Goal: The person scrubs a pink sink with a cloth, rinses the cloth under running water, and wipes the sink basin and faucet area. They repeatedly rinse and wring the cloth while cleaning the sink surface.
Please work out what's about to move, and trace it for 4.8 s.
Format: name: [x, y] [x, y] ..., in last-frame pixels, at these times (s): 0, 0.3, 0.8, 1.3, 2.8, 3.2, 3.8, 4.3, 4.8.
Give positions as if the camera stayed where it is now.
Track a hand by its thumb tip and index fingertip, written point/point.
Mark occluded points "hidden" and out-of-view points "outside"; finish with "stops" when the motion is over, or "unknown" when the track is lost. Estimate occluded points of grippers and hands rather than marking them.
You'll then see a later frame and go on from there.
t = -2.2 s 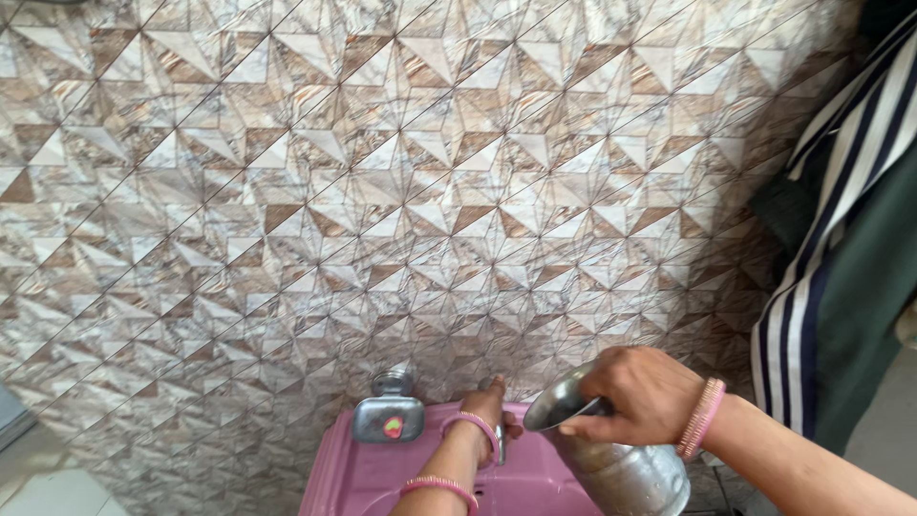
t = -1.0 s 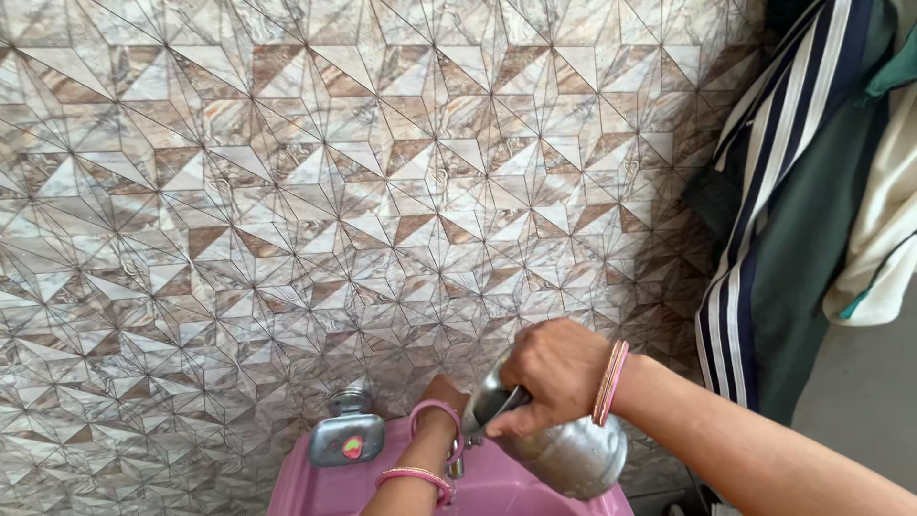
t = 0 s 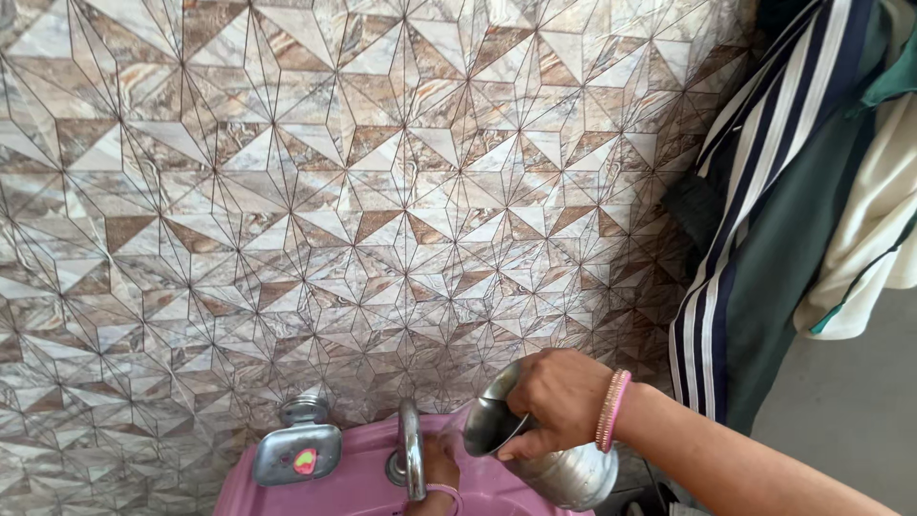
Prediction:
steel jug: [545, 447] [521, 433] [536, 479] [455, 482] [521, 426] stops
left hand: [451, 440]/[443, 441] [424, 448]/[432, 448] [406, 425]/[416, 429] [382, 451]/[390, 457] [390, 497]/[400, 496] [390, 496]/[398, 497] [352, 495]/[358, 494] [290, 498]/[299, 494] [310, 461]/[313, 432]
right hand: [510, 465]/[552, 416] [509, 462]/[544, 418] [477, 508]/[514, 457] outside/[450, 457] [505, 452]/[506, 444] [472, 478]/[468, 466] outside outside outside

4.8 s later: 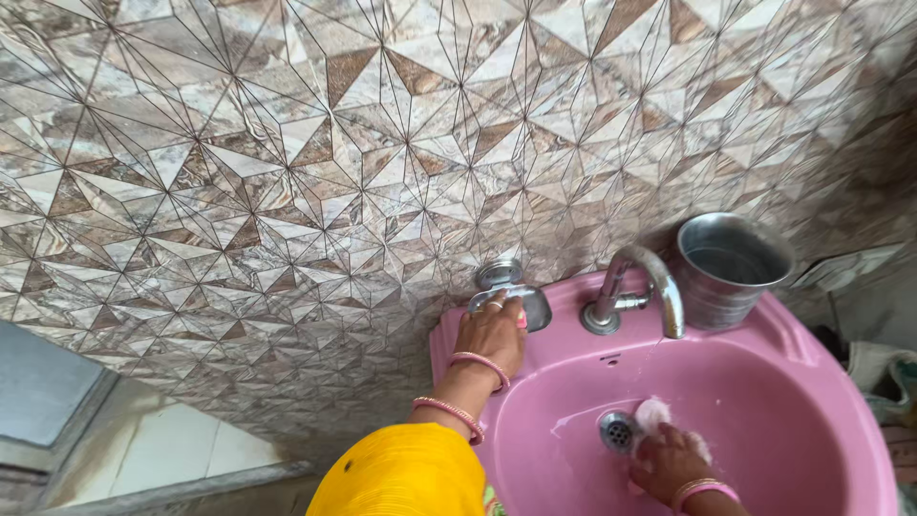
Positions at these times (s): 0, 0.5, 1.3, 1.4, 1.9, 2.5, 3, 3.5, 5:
pale pink cloth: [665, 434] [639, 417] [568, 335] [544, 309] [473, 303] [524, 295] [530, 296] [557, 298] [539, 295]
small pink soap: [520, 318] [515, 320] [506, 322] [492, 321] [476, 310] [478, 320] [480, 326] [482, 332] [474, 329]
left hand: [521, 325]/[515, 297] [521, 317]/[525, 308] [504, 321]/[507, 314] [491, 311]/[490, 302] [471, 303]/[471, 289] [476, 314]/[477, 300] [480, 322]/[482, 309] [480, 327]/[484, 313] [470, 325]/[473, 315]
right hand: [633, 474]/[641, 453] [643, 453]/[632, 436] [586, 335]/[591, 307] [568, 320]/[568, 290] [517, 330]/[493, 322] [553, 316]/[532, 313] [563, 316]/[535, 310] [584, 328]/[567, 314] [573, 299]/[542, 295]

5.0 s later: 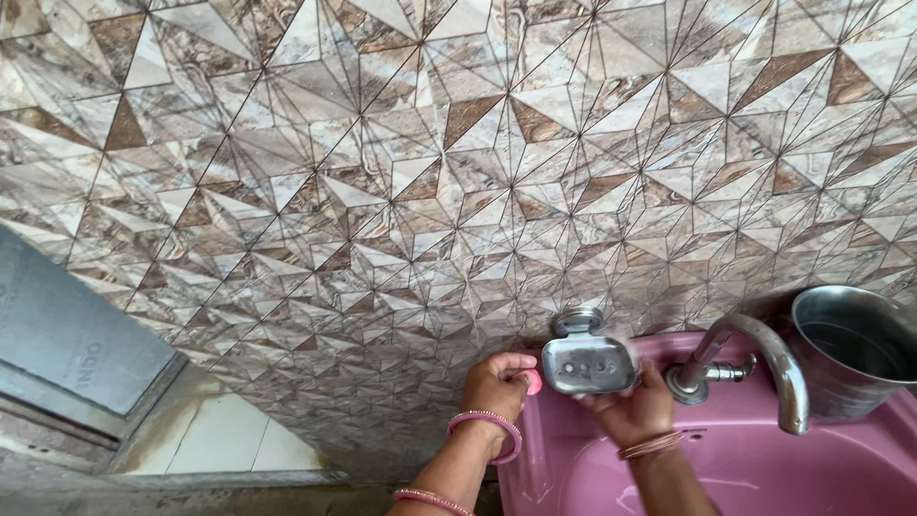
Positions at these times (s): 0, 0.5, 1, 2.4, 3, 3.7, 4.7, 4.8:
pale pink cloth: [625, 367] [633, 365] [612, 349] [615, 340] [612, 344] [659, 384] [569, 437] [600, 404]
small pink soap: [532, 381] [531, 382] [529, 379] [539, 357] [525, 367] [590, 362] stops
left hand: [528, 377]/[533, 366] [528, 375]/[533, 364] [524, 375]/[531, 365] [536, 350]/[543, 338] [523, 363]/[532, 343] [556, 365]/[553, 332] [498, 422]/[511, 403] [508, 426]/[522, 408]
right hand: [643, 363]/[609, 353] [665, 373]/[623, 345] [661, 378]/[602, 342] [626, 365]/[618, 342] [633, 369]/[631, 361] [665, 412]/[662, 383] [601, 446]/[572, 444] [627, 415]/[605, 400]

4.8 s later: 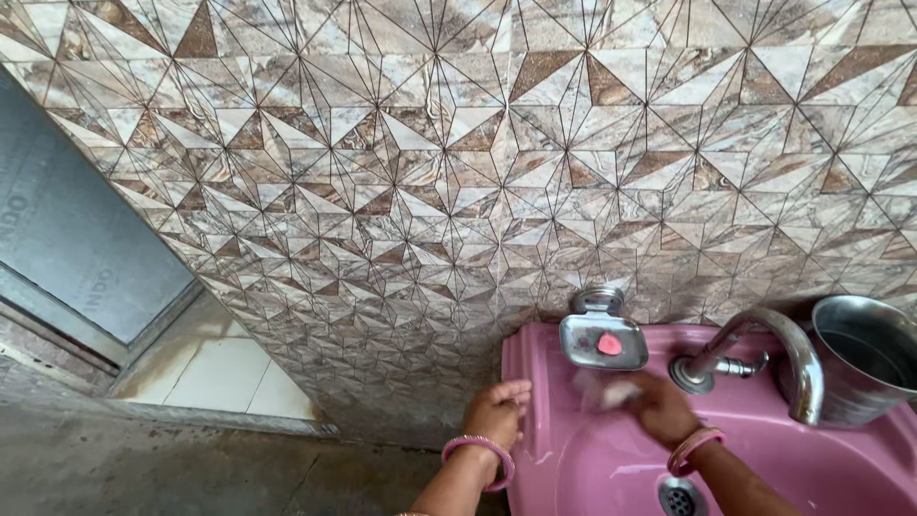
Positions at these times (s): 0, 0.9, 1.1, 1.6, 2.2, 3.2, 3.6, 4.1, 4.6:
pale pink cloth: [605, 391] [568, 402] [552, 388] [504, 338] [504, 336] [541, 513] outside outside outside
left hand: [514, 398]/[529, 384] [505, 403]/[519, 386] [488, 394]/[499, 382] [450, 402]/[460, 391] [442, 412]/[452, 402] outside outside outside outside
right hand: [631, 405]/[611, 388] [585, 426]/[562, 408] [570, 416]/[550, 386] [495, 363]/[504, 340] [497, 373]/[502, 341] outside outside outside outside

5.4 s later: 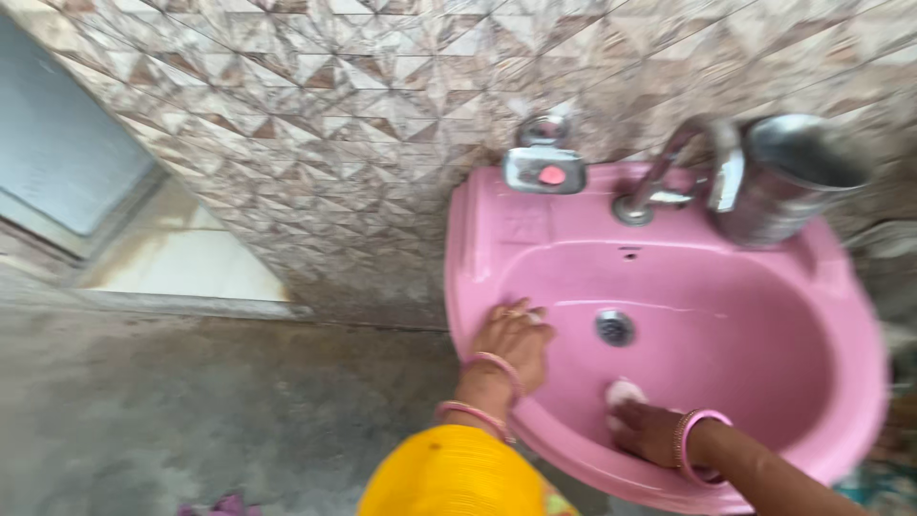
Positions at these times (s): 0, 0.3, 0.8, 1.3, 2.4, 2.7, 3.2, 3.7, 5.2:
pale pink cloth: [625, 404] [663, 364] [640, 331] [598, 327] [615, 302] [568, 327] [609, 314] [605, 356] [647, 308]
left hand: [537, 349]/[548, 334] [535, 341]/[542, 330] [536, 337]/[541, 326] [540, 339]/[543, 330] [540, 343]/[540, 338] [541, 336]/[546, 324] [540, 339]/[544, 320] [530, 336]/[540, 323] [540, 326]/[542, 321]
right hand: [615, 440]/[609, 425] [614, 410]/[603, 380] [634, 381]/[618, 349] [606, 373]/[576, 340] [607, 347]/[583, 308] [567, 370]/[542, 338] [594, 355]/[575, 322] [618, 391]/[585, 360] [632, 342]/[624, 307]

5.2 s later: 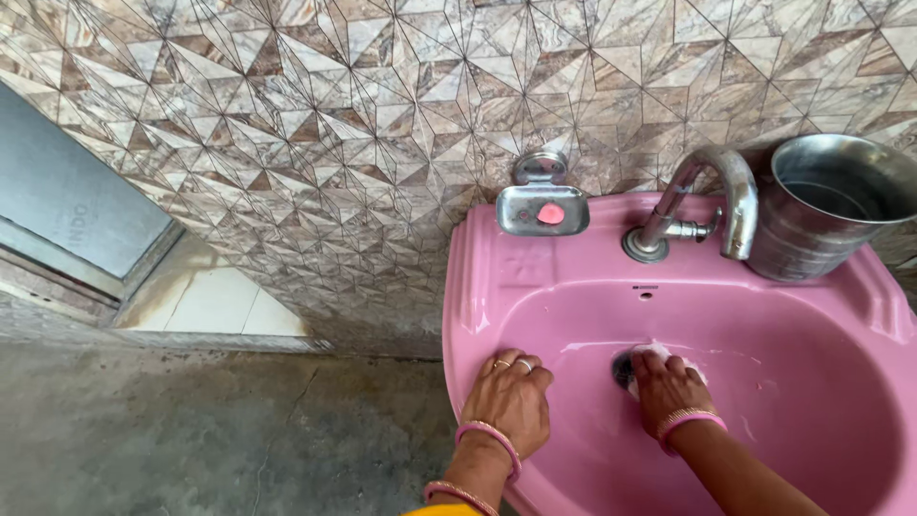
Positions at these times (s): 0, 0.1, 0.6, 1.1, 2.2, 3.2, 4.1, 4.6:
pale pink cloth: [659, 364] [659, 368] [591, 371] [596, 383] [627, 390] [646, 407] [656, 409] [636, 397]
left hand: [538, 394]/[542, 386] [537, 393]/[542, 386] [537, 396]/[540, 379] [535, 395]/[538, 383] [535, 396]/[538, 385] [537, 410]/[544, 400] [617, 411]/[610, 401] [647, 421]/[643, 418]
right hand: [652, 395]/[641, 353] [648, 398]/[651, 369] [579, 390]/[586, 354] [602, 404]/[592, 375] [628, 411]/[617, 374] [686, 258]/[713, 200] [663, 459]/[641, 399] [643, 404]/[646, 399]

